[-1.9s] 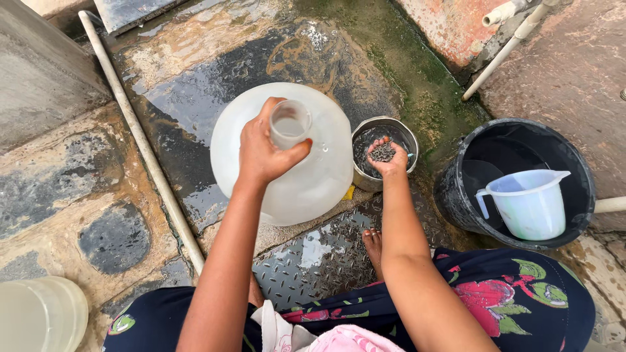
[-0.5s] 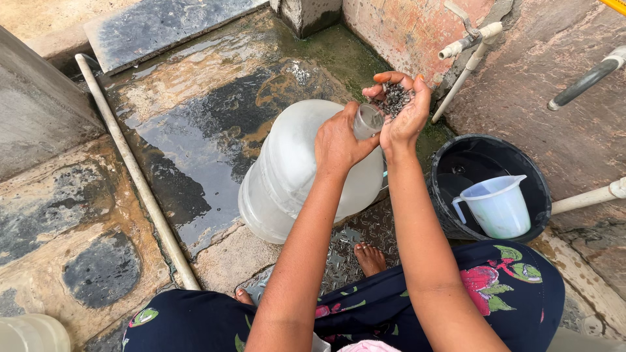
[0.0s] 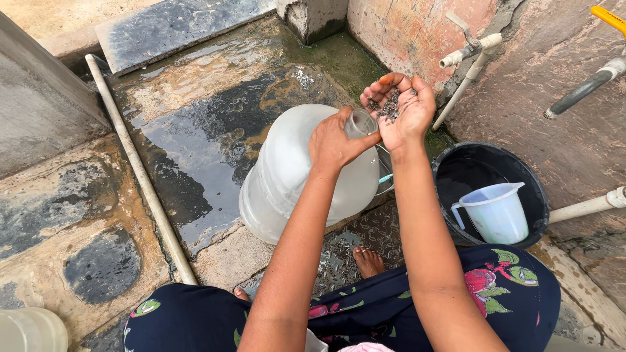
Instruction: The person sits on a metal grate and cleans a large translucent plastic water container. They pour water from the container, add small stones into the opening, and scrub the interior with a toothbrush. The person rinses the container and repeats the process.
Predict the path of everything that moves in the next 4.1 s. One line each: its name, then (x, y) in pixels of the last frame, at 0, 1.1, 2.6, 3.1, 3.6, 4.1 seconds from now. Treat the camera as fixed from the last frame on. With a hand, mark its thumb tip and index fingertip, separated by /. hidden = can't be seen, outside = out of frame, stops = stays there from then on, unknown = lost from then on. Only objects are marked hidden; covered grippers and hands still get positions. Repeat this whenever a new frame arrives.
large translucent plastic water container: (308, 171) (278, 167) (302, 172) (299, 171) (251, 173) (221, 174)
handful of small dark stones: hidden (363, 170) (388, 116) (397, 113) hidden hidden
left hand: (379, 139)/(353, 127) (315, 160)/(295, 143) (377, 140)/(357, 118) (364, 147)/(349, 125) (268, 188)/(258, 161) (219, 184)/(206, 161)
right hand: (416, 79)/(389, 81) (370, 161)/(366, 156) (425, 94)/(373, 77) (424, 83)/(405, 79) (343, 161)/(348, 157) (348, 162)/(351, 163)

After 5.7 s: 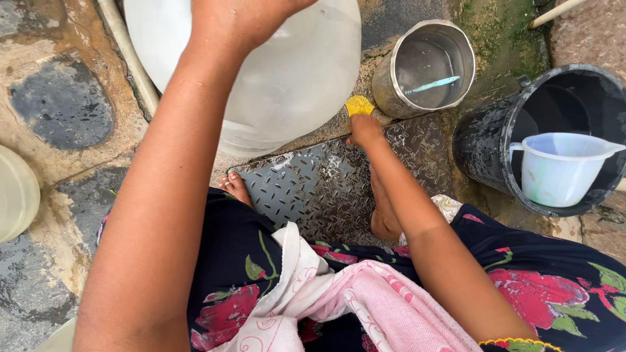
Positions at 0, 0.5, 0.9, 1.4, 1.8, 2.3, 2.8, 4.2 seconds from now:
large translucent plastic water container: hidden hidden (256, 65) (233, 40) (219, 36) (167, 69) (205, 72) (269, 82)
purple and teal toothbrush: (432, 85) (432, 85) (432, 85) (432, 85) (432, 85) (417, 67) outside (386, 67)
right hand: (349, 142)/(355, 130) (334, 146)/(331, 143) (350, 82)/(354, 78) (436, 84)/(438, 79) (409, 94)/(426, 59) (440, 61)/(442, 58) outside outside/(417, 36)

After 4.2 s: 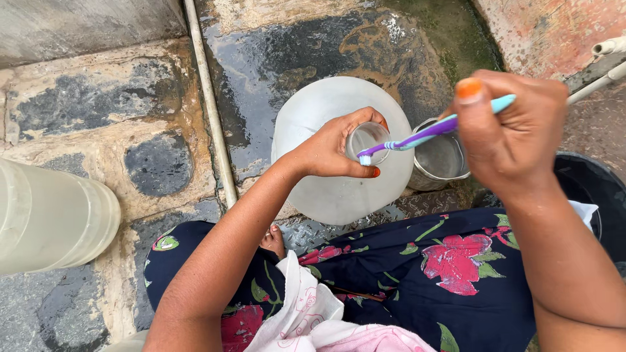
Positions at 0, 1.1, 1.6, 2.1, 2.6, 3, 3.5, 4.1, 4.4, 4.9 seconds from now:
large translucent plastic water container: (342, 152) (340, 148) (344, 147) (341, 144) (343, 146) (351, 143) (352, 142) (353, 143) stops
purple and teal toothbrush: (435, 130) hidden (453, 161) (391, 159) (411, 160) (406, 143) (435, 141) (470, 140) (418, 155) (423, 157)
left hand: (374, 175)/(383, 135) (371, 166)/(381, 126) (375, 161)/(379, 112) (371, 154)/(369, 100) (366, 171)/(374, 111) (346, 194)/(368, 105) (338, 201)/(366, 106) (339, 203)/(367, 108) (339, 203)/(369, 109) (339, 203)/(371, 113)
right hand: (447, 88)/(445, 119) (469, 70)/(474, 119) (427, 83)/(418, 101) (387, 107)/(385, 106) (407, 112)/(414, 110) (399, 102)/(399, 94) (449, 60)/(431, 80) (500, 71)/(476, 90) (401, 87)/(400, 102) (399, 102)/(399, 108)

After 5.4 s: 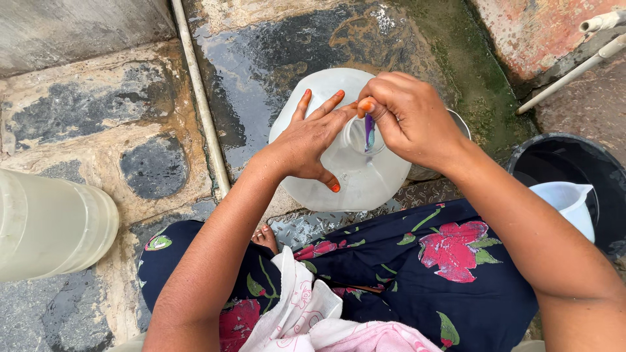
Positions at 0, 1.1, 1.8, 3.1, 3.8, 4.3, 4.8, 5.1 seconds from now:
purple and teal toothbrush: (370, 131) (377, 146) (361, 111) (397, 114) (363, 123) (363, 132) (365, 132) (404, 133)
left hand: (328, 197)/(358, 107) (334, 206)/(375, 123) (352, 153)/(342, 97) (349, 172)/(359, 101) (359, 166)/(359, 101) (357, 178)/(361, 104) (353, 167)/(362, 106) (357, 167)/(359, 104)
right hand: (366, 98)/(368, 100) (370, 130)/(374, 127) (384, 78)/(370, 93) (414, 93)/(412, 95) (360, 99)/(363, 98) (364, 111)/(365, 107) (356, 112)/(365, 110) (416, 123)/(419, 124)

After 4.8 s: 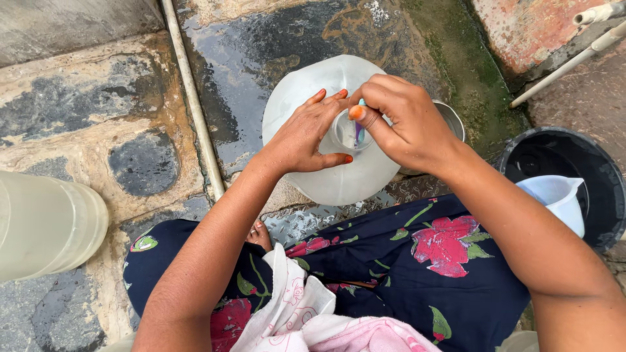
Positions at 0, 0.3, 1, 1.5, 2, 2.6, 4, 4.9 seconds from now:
large translucent plastic water container: (335, 130) (335, 130) (321, 133) (323, 132) (324, 128) (326, 131) (329, 130) (322, 125)
purple and teal toothbrush: (360, 127) (399, 128) (346, 119) (349, 124) (388, 107) (370, 118) (357, 120) (340, 101)
left hand: (348, 163)/(357, 101) (352, 164)/(355, 99) (334, 166)/(348, 109) (334, 173)/(348, 97) (327, 185)/(343, 93) (327, 188)/(344, 104) (348, 183)/(356, 101) (341, 110)/(351, 93)
right hand: (351, 107)/(360, 105) (412, 118)/(415, 120) (356, 98)/(350, 105) (355, 97)/(355, 104) (405, 75)/(400, 89) (383, 90)/(384, 100) (366, 82)/(362, 93) (405, 151)/(415, 115)

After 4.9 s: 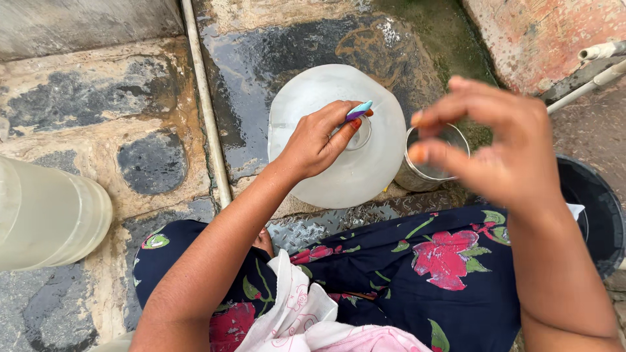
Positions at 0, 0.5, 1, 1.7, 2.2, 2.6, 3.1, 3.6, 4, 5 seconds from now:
purple and teal toothbrush: (356, 113) (354, 110) (360, 112) (363, 126) (362, 127) (359, 129) (365, 135) (361, 118) (363, 123) (373, 117)
left hand: (356, 122)/(366, 107) (354, 118)/(363, 105) (359, 124)/(367, 110) (369, 163)/(370, 112) (370, 163)/(370, 110) (370, 164)/(370, 109) (372, 166)/(376, 109) (372, 152)/(358, 100) (354, 167)/(361, 105) (344, 195)/(354, 107)
right hand: (422, 165)/(433, 131) (502, 343)/(491, 347) (366, 128)/(369, 78) (367, 94)/(367, 99) (371, 94)/(371, 103) (366, 109)/(364, 107) (376, 115)/(368, 111) (369, 99)/(362, 104) (370, 99)/(365, 106) (388, 71)/(381, 91)

